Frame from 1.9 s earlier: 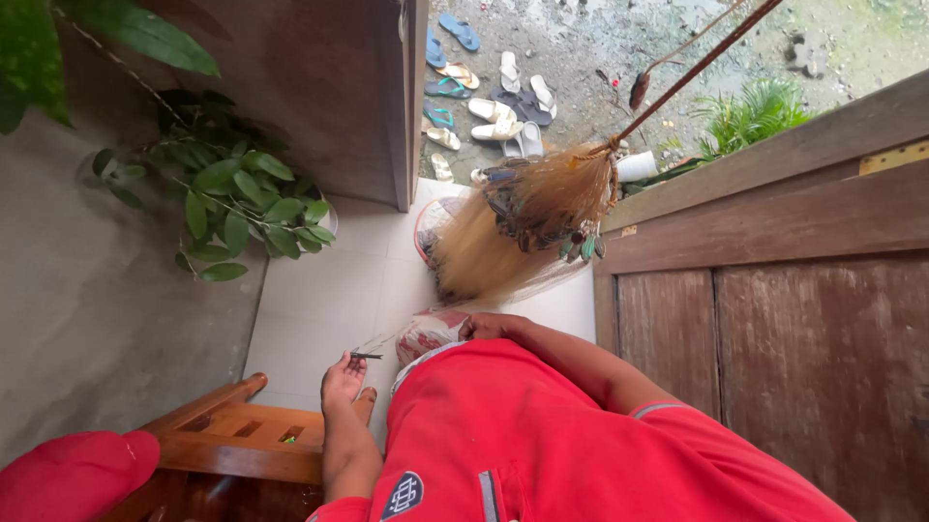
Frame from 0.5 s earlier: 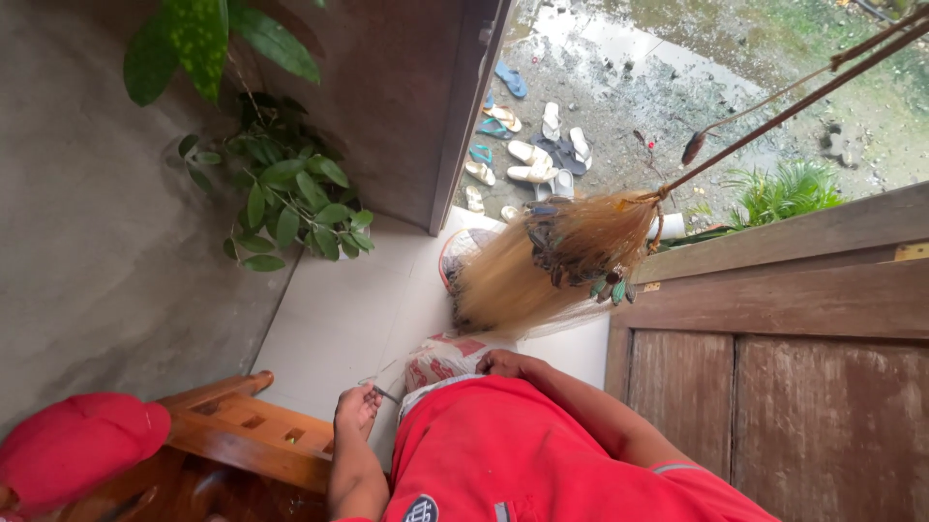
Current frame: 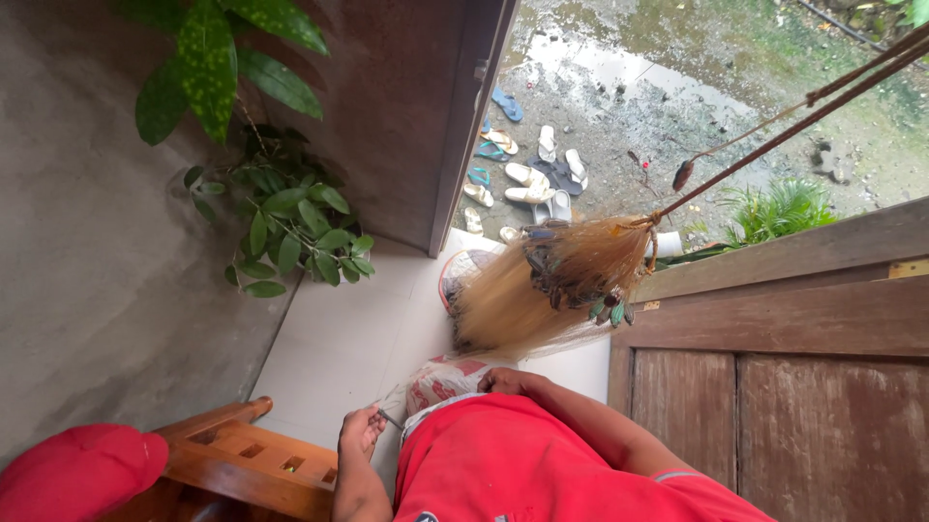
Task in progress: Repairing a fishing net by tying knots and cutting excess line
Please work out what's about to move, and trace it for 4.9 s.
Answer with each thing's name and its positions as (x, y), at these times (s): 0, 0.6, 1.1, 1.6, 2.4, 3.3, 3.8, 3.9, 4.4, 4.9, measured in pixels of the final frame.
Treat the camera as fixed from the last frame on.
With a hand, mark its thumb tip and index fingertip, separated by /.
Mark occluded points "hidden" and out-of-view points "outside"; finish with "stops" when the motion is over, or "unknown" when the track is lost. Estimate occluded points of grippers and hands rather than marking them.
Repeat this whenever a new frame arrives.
black netting needle: (389, 419) (387, 414) (388, 414) (388, 416) (383, 407) (385, 407) (389, 403) stops

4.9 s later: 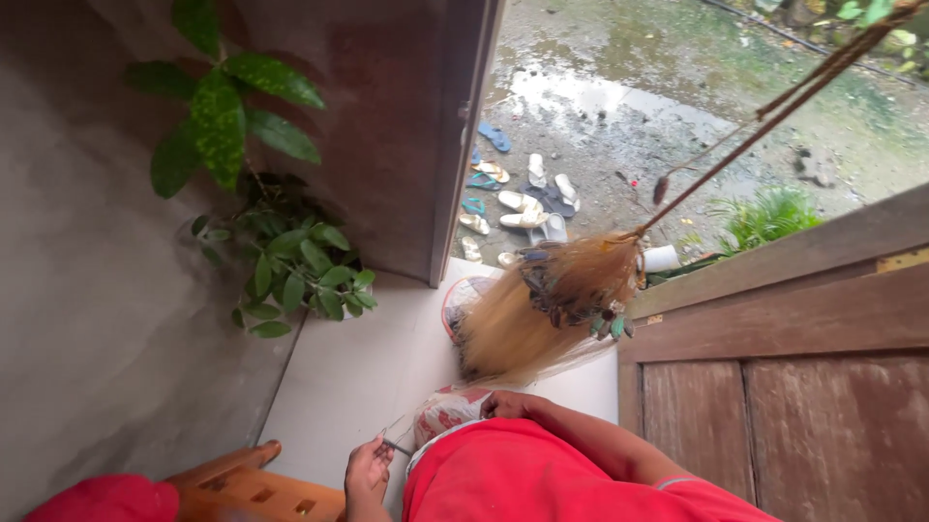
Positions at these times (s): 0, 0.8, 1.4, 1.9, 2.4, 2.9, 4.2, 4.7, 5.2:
black netting needle: (396, 447) (366, 398) (301, 334) (317, 340) (315, 340) (319, 324) (323, 321) (336, 311) (348, 313)
golden nylon fishing net: (543, 303) (552, 305) (520, 310) (516, 314) (508, 321) (504, 318) (495, 321) (503, 320) (503, 317)
left hand: (380, 436)/(384, 438) (344, 387)/(346, 392) (266, 314)/(268, 312) (287, 316)/(293, 315) (281, 316)/(285, 314) (303, 312)/(300, 308) (290, 314)/(298, 311) (316, 308)/(323, 308) (320, 309)/(326, 310)
right hand: (494, 418)/(485, 422) (497, 420)/(495, 428) (491, 426)/(491, 432) (485, 431)/(483, 435) (465, 404)/(467, 402) (333, 340)/(324, 318) (333, 342)/(336, 319) (341, 340)/(338, 316) (351, 312)/(349, 305)

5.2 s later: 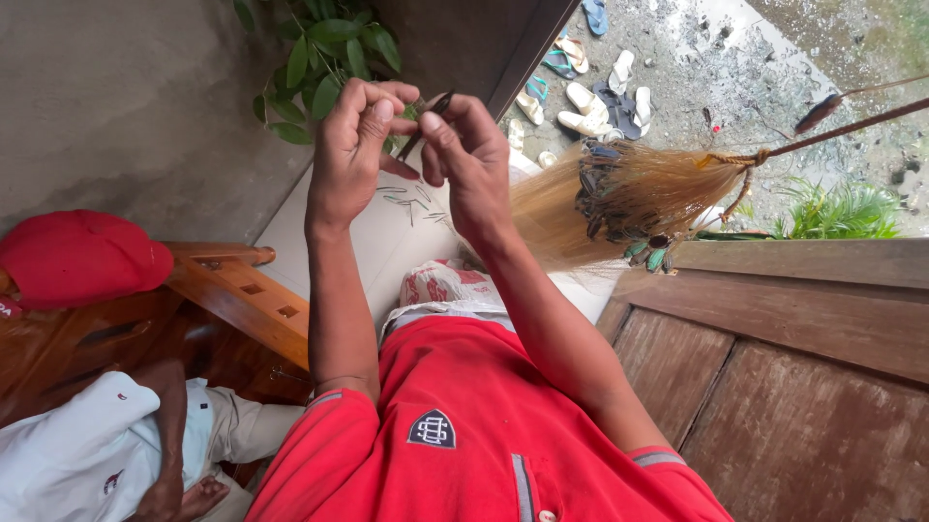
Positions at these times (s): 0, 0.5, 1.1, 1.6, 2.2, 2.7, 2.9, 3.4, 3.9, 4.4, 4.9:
black netting needle: (425, 123) (445, 132) (482, 154) (588, 189) (687, 164) (696, 184) (669, 188) (464, 184) (502, 180) (517, 186) (511, 183)
golden nylon fishing net: (613, 199) (611, 194) (616, 191) (639, 190) (578, 209) (583, 208) (581, 209) (631, 199) (630, 198) (623, 201) (620, 198)
left hand: (391, 105)/(396, 110) (358, 107)/(370, 114) (352, 128)/(363, 122) (379, 155)/(384, 121) (404, 150)/(419, 114) (401, 149)/(415, 115) (407, 150)/(421, 118) (429, 162)/(448, 130) (428, 154)/(444, 126) (407, 138)/(426, 111) (410, 145)/(413, 104)
right hand: (431, 123)/(428, 115) (455, 126)/(448, 114) (500, 151)/(493, 133) (602, 187)/(600, 167) (687, 173)/(682, 157) (711, 192)/(718, 174) (665, 199)/(670, 180) (455, 191)/(458, 182) (505, 192)/(519, 146) (526, 193)/(511, 186) (518, 197)/(512, 179)

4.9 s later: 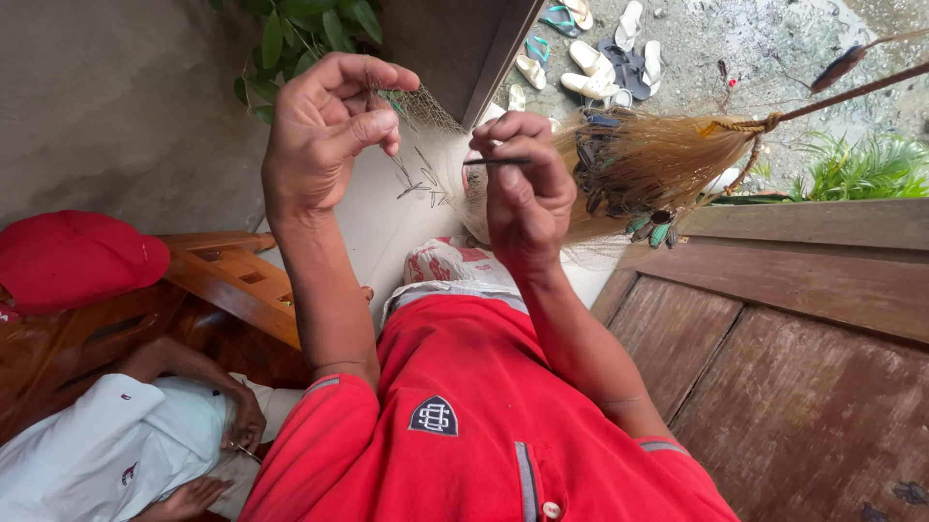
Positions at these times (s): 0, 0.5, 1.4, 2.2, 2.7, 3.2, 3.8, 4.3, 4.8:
black netting needle: (496, 161) (485, 124) (437, 130) (479, 196) (484, 176) (496, 149) (456, 219) (441, 232) (415, 248)
golden nylon fishing net: (617, 171) (616, 170) (600, 171) (599, 163) (600, 166) (602, 163) (584, 167) stops
left hand: (387, 124)/(387, 78) (368, 125)/(372, 83) (350, 136)/(359, 96) (348, 130)/(364, 96) (361, 132)/(375, 104) (364, 133)/(379, 100) (358, 135)/(376, 103) (367, 144)/(382, 111) (377, 152)/(386, 116)
right hand: (505, 176)/(497, 156) (471, 141)/(459, 124) (415, 146)/(407, 154) (459, 218)/(450, 219) (462, 198)/(448, 200) (473, 175)/(462, 177) (435, 242)/(425, 242) (418, 252)/(409, 256) (391, 269)/(383, 272)

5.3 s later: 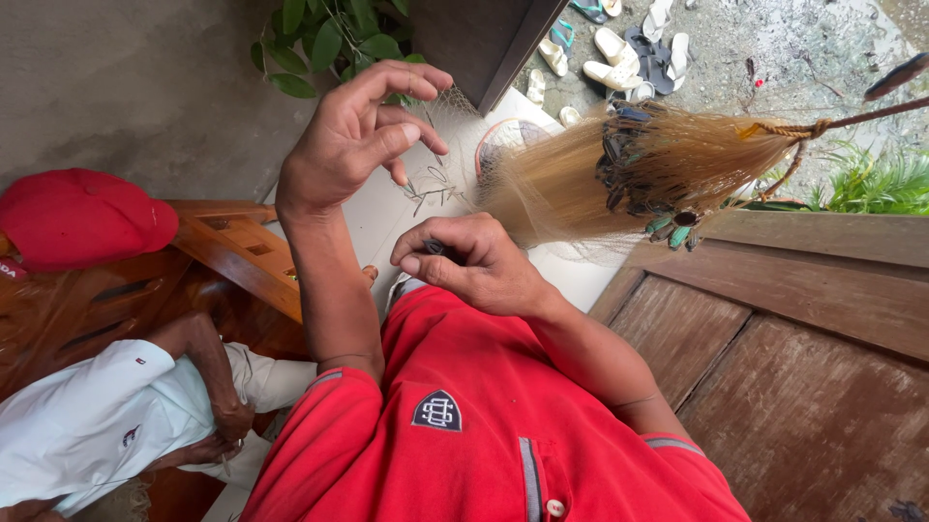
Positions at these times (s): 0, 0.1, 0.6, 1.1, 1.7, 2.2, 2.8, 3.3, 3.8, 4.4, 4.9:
black netting needle: (434, 248) (434, 247) (464, 240) (506, 214) (514, 241) (524, 244) (550, 199) (538, 200) (452, 231) (411, 214) (451, 146)
golden nylon fishing net: (624, 165) (624, 166) (611, 167) (605, 164) (612, 170) (612, 167) (615, 161) (622, 163) (626, 171) (623, 168) (631, 167)
left hand: (413, 139)/(426, 98) (411, 143)/(427, 101) (406, 179)/(421, 106) (404, 177)/(411, 109) (400, 161)/(397, 90) (404, 155)/(401, 87) (405, 147)/(419, 78) (397, 142)/(401, 70) (416, 149)/(416, 71) (412, 153)/(410, 68) (417, 156)/(427, 78)
right hand: (409, 267)/(400, 270) (409, 267)/(400, 270) (436, 258)/(426, 264) (480, 233)/(470, 229) (488, 260)/(480, 257) (498, 262)/(490, 262) (528, 216)/(520, 212) (517, 216)/(508, 213) (427, 235)/(414, 235) (391, 222)/(390, 193) (456, 156)/(439, 136)

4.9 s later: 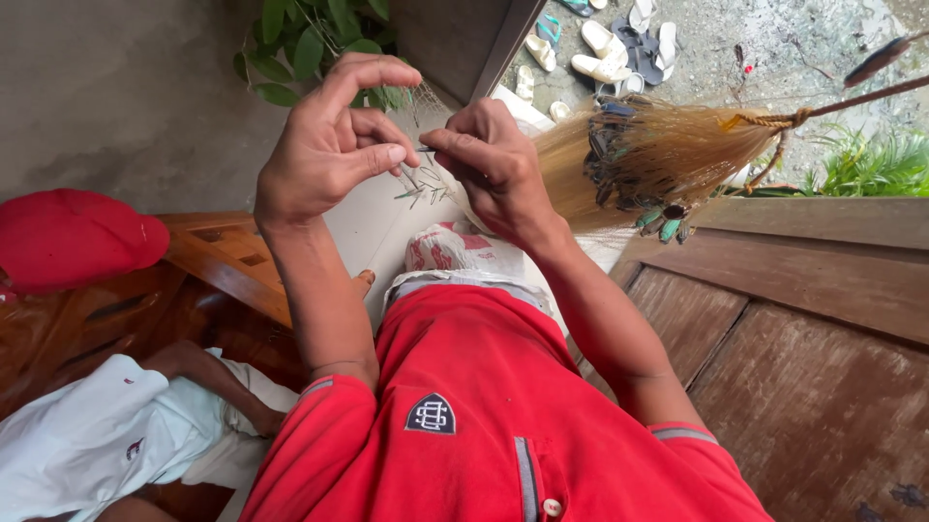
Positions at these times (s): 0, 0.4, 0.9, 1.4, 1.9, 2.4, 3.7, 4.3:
black netting needle: (436, 149) (431, 154) (429, 155) (436, 166) (522, 184) (490, 183) (504, 156) (541, 195)
golden nylon fishing net: (614, 162) (611, 166) (610, 165) (623, 170) (653, 163) (639, 167) (653, 162) (654, 159)
left hand: (402, 160)/(408, 83) (400, 163)/(405, 89) (396, 169)/(404, 95) (418, 172)/(435, 98) (427, 164)/(448, 99) (432, 167)/(458, 97) (442, 151)/(467, 90) (440, 159)/(469, 89)
right hand: (442, 159)/(423, 140) (433, 162)/(426, 147) (441, 165)/(425, 148) (439, 178)/(425, 150) (547, 206)/(563, 190) (480, 190)/(474, 177) (510, 173)/(510, 156) (519, 200)/(514, 181)

